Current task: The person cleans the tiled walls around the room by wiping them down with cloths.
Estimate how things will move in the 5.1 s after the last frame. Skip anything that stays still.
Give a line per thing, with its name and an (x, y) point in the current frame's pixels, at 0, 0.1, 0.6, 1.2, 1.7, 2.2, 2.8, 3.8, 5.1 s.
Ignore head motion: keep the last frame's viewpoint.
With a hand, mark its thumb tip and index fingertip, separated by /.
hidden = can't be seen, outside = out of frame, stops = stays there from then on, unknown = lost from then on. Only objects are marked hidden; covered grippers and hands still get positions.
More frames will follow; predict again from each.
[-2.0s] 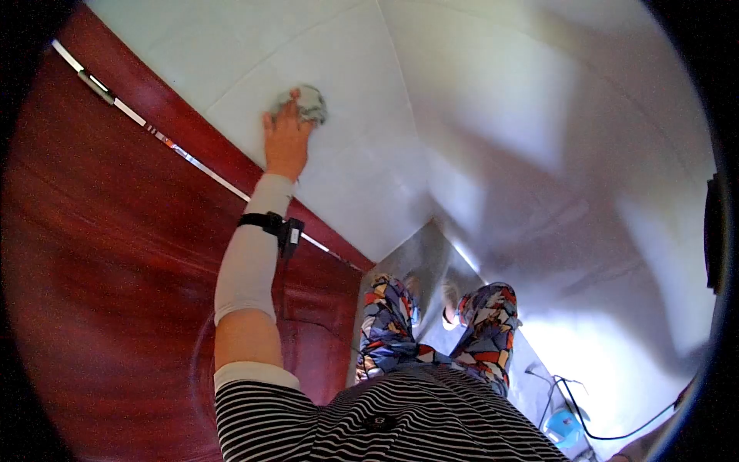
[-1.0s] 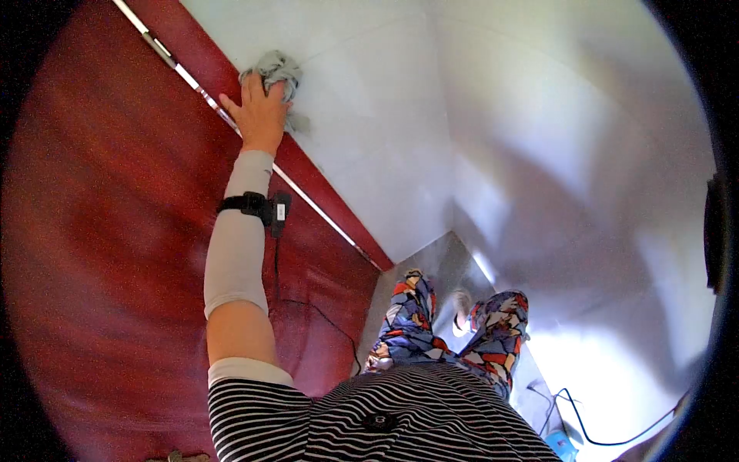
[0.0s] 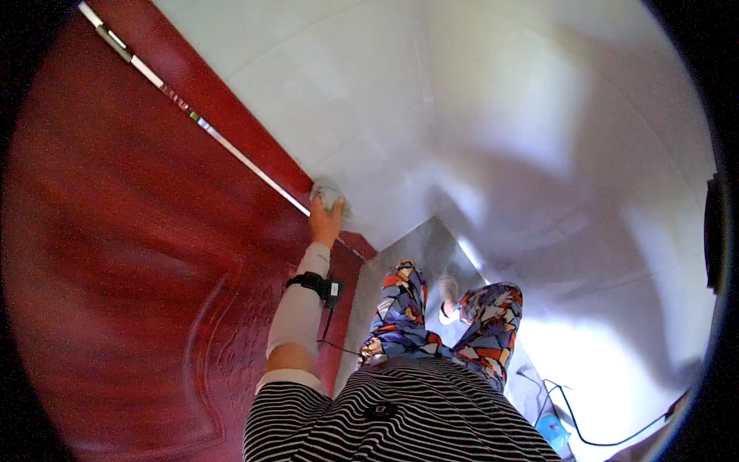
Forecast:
large gray cloth: (330, 198) (329, 192) (311, 158) (333, 192) (249, 96) (207, 23) (264, 94) hidden outside
left hand: (342, 199)/(329, 189) (332, 186)/(329, 181) (320, 153)/(299, 152) (337, 181)/(335, 177) (277, 117)/(249, 99) (233, 39)/(221, 29) (272, 110)/(250, 91) unknown

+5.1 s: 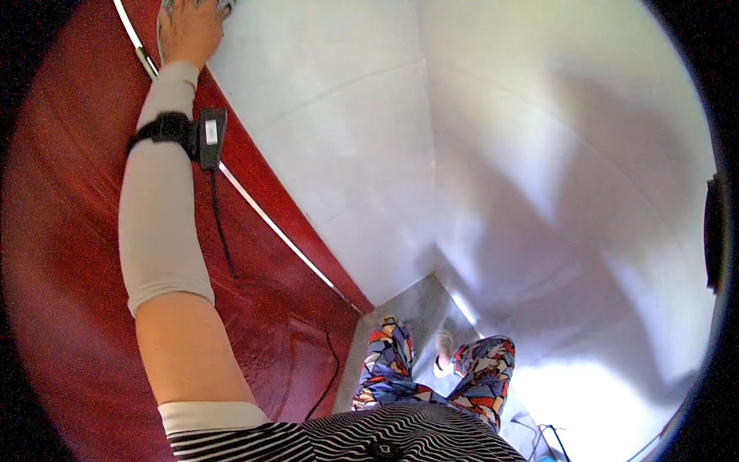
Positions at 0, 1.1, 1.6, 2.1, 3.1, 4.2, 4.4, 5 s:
large gray cloth: (206, 7) hidden outside (341, 134) (408, 323) (400, 355) (396, 353) (402, 349)

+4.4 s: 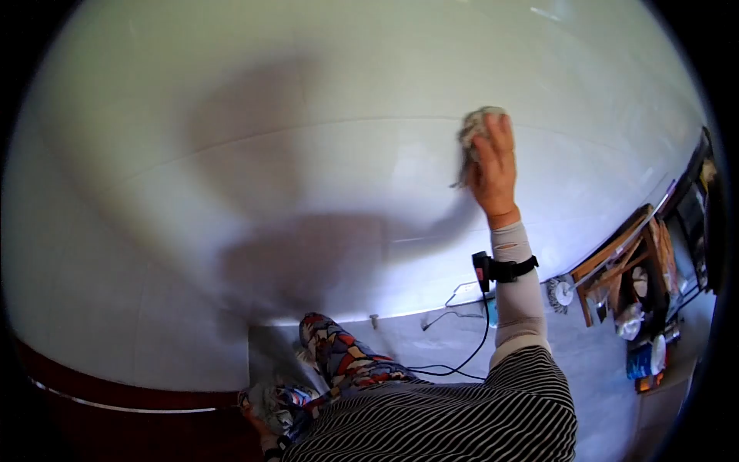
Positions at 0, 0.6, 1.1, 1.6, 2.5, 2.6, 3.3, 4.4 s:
large gray cloth: (268, 407) (267, 400) (267, 401) (272, 401) (270, 402) (268, 400) (267, 406) (289, 397)
small beige cloth: (477, 131) (562, 121) (316, 143) (566, 78) (552, 156) (492, 130) (349, 242) (259, 390)
left hand: (242, 403)/(251, 389) (241, 400)/(252, 386) (240, 395)/(253, 382) (245, 389)/(256, 377) (248, 397)/(256, 385) (247, 396)/(254, 385) (252, 406)/(257, 395) (245, 395)/(265, 371)
right hand: (478, 152)/(474, 136) (556, 120)/(570, 112) (339, 170)/(318, 150) (568, 101)/(578, 71) (540, 165)/(557, 152) (480, 150)/(499, 124) (351, 262)/(334, 260) (258, 391)/(250, 386)

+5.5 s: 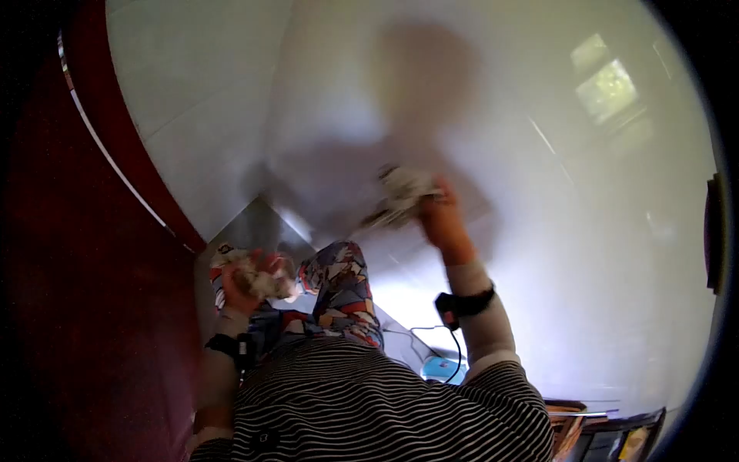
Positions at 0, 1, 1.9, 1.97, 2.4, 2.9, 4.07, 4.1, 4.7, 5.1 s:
large gray cloth: (403, 195) (421, 30) (514, 165) (514, 159) (435, 95) (359, 38) (492, 216) (490, 206) (298, 80) (379, 169)
small beige cloth: (256, 277) (235, 267) (227, 260) (232, 260) (249, 278) (266, 276) (248, 257) stops
left hand: (235, 261)/(260, 251) (229, 252)/(238, 251) (221, 246)/(235, 242) (227, 246)/(240, 242) (239, 266)/(248, 261) (259, 264)/(268, 259) (242, 244)/(253, 240) stops
right hand: (422, 203)/(414, 186) (436, 56)/(424, 26) (519, 191)/(521, 164) (519, 182)/(520, 153) (452, 147)/(443, 99) (365, 62)/(360, 33) (484, 234)/(500, 212) (482, 226)/(501, 203) (304, 83)/(295, 64) (390, 179)/(382, 159)

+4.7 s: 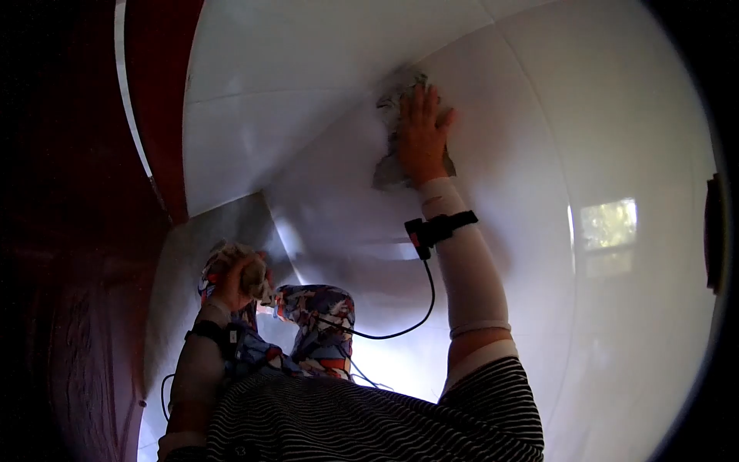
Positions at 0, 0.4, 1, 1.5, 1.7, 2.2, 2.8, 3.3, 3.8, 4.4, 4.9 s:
large gray cloth: (403, 115) (428, 244) (535, 292) (438, 111) (386, 129) (431, 166) (402, 75) (354, 209) (407, 329) (379, 148) (443, 328)
right hand: (406, 123)/(410, 98) (434, 257)/(437, 237) (521, 310)/(551, 294) (445, 124)/(451, 97) (395, 136)/(394, 112) (443, 177)/(440, 150) (407, 88)/(413, 73) (361, 209)/(359, 187) (425, 316)/(411, 311) (397, 157)/(390, 143) (454, 330)/(449, 320)

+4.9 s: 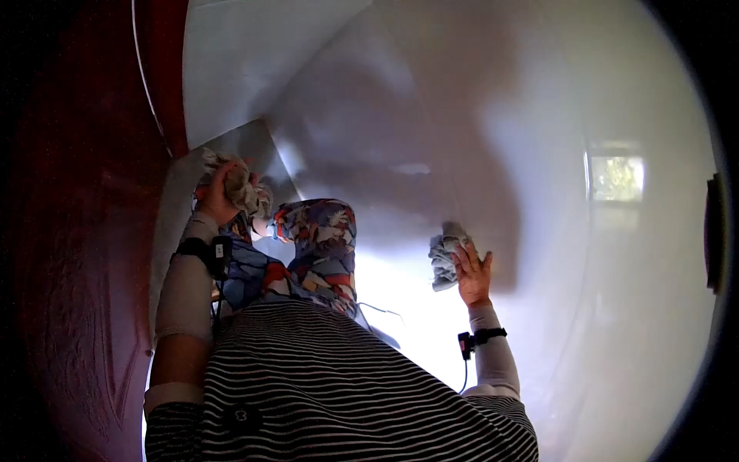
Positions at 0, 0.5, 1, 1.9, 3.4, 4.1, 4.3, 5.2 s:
large gray cloth: (448, 255) (419, 180) (360, 32) (399, 165) (405, 268) (356, 51) (398, 17) (435, 211)
right hand: (459, 259)/(455, 247) (436, 187)/(428, 171) (380, 37)/(368, 24) (416, 176)/(405, 156) (411, 275)/(404, 262) (381, 60)/(370, 46) (423, 29)/(416, 11) (453, 221)/(446, 208)

